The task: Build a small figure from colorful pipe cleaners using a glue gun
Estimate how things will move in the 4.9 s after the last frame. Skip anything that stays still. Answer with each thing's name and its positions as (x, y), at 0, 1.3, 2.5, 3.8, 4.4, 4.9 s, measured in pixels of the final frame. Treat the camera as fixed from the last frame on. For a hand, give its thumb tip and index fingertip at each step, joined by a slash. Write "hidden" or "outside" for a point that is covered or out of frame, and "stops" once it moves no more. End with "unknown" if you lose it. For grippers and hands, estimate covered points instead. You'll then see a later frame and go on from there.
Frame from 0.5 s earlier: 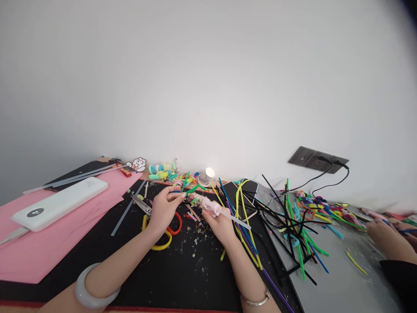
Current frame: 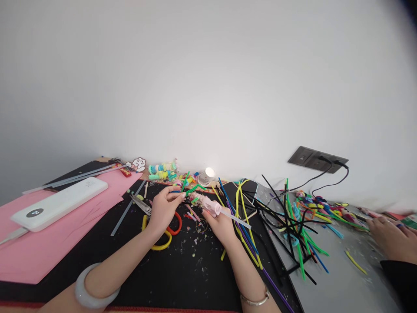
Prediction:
pink glue gun: (209, 205) (210, 204) (207, 205) (228, 198) (235, 197) (237, 197)
short green pipe cleaner: (191, 190) (191, 191) (182, 182) (200, 181) (207, 192) (202, 171)
left hand: (186, 193)/(181, 190) (186, 193)/(181, 190) (177, 186)/(171, 184) (196, 184)/(193, 184) (205, 193)/(198, 185) (195, 175)/(190, 169)
right hand: (204, 210)/(206, 213) (205, 209)/(207, 212) (211, 210)/(209, 204) (226, 199)/(223, 197) (230, 199)/(231, 190) (231, 199)/(232, 190)

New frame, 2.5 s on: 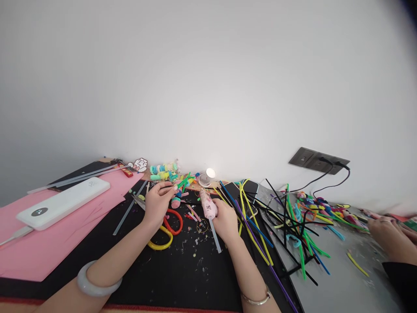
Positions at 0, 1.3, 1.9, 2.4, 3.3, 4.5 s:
pink glue gun: (208, 205) (229, 198) (236, 198) (237, 197) (205, 205) (205, 200)
short green pipe cleaner: (183, 183) (201, 182) (208, 193) (203, 171) (182, 182) (202, 203)
left hand: (178, 186)/(173, 184) (197, 185)/(194, 184) (206, 194)/(199, 185) (196, 175)/(192, 169) (176, 184)/(171, 177) (196, 202)/(193, 193)
right hand: (212, 210)/(209, 205) (226, 199)/(223, 198) (231, 199)/(232, 191) (232, 200)/(232, 190) (215, 207)/(213, 196) (208, 205)/(204, 204)

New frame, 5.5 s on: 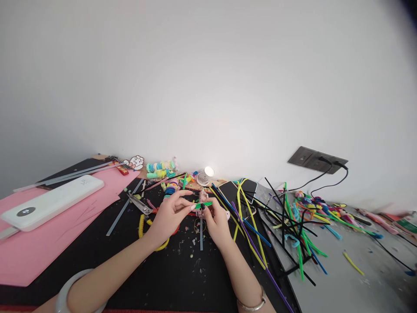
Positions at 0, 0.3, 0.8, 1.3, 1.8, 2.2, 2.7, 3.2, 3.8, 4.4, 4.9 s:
short green pipe cleaner: (203, 205) (204, 205) (199, 203) (198, 204) (196, 205) stops
right hand: (204, 206)/(202, 206) (204, 206)/(202, 207) (207, 205)/(201, 209) (206, 204)/(203, 212) (203, 207)/(199, 213) (203, 208)/(200, 213) (204, 208)/(200, 214) (204, 208)/(200, 216) (204, 208)/(201, 216) (201, 212)/(196, 212) (201, 212)/(196, 214)

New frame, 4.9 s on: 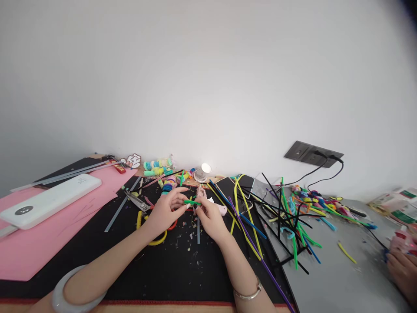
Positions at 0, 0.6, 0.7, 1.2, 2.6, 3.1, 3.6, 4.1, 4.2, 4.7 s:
right hand: (197, 207)/(193, 209) (196, 209)/(192, 210) (197, 209)/(192, 210) (198, 208)/(192, 209) (200, 205)/(194, 206) (201, 204)/(196, 207) (202, 204)/(196, 205) (202, 204)/(195, 204) (203, 203)/(197, 202) (202, 204)/(194, 199)

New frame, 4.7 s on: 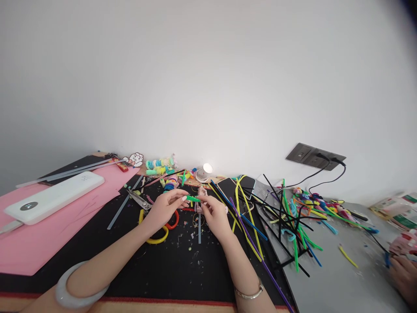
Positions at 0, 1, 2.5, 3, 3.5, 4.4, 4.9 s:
short green pipe cleaner: (194, 199) (193, 198) (194, 207) (191, 198) (183, 189) (188, 191) (190, 196)
left hand: (188, 197)/(188, 196) (187, 197)/(188, 196) (190, 204)/(192, 204) (184, 198)/(184, 196) (181, 192)/(178, 190) (183, 193)/(183, 191) (185, 197)/(185, 197)
right hand: (203, 204)/(196, 199) (205, 200)/(204, 206) (199, 205)/(191, 206) (213, 201)/(209, 201) (211, 212)/(210, 198) (207, 206)/(205, 199) (210, 206)/(206, 198)

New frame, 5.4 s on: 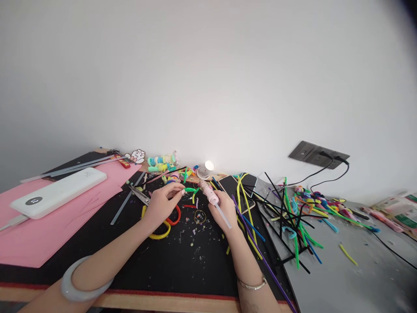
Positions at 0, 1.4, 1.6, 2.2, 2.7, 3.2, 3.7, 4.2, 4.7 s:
right hand: (214, 203)/(209, 196) (213, 202)/(208, 198) (213, 202)/(209, 200) (205, 201)/(201, 192) (203, 203)/(200, 192) stops

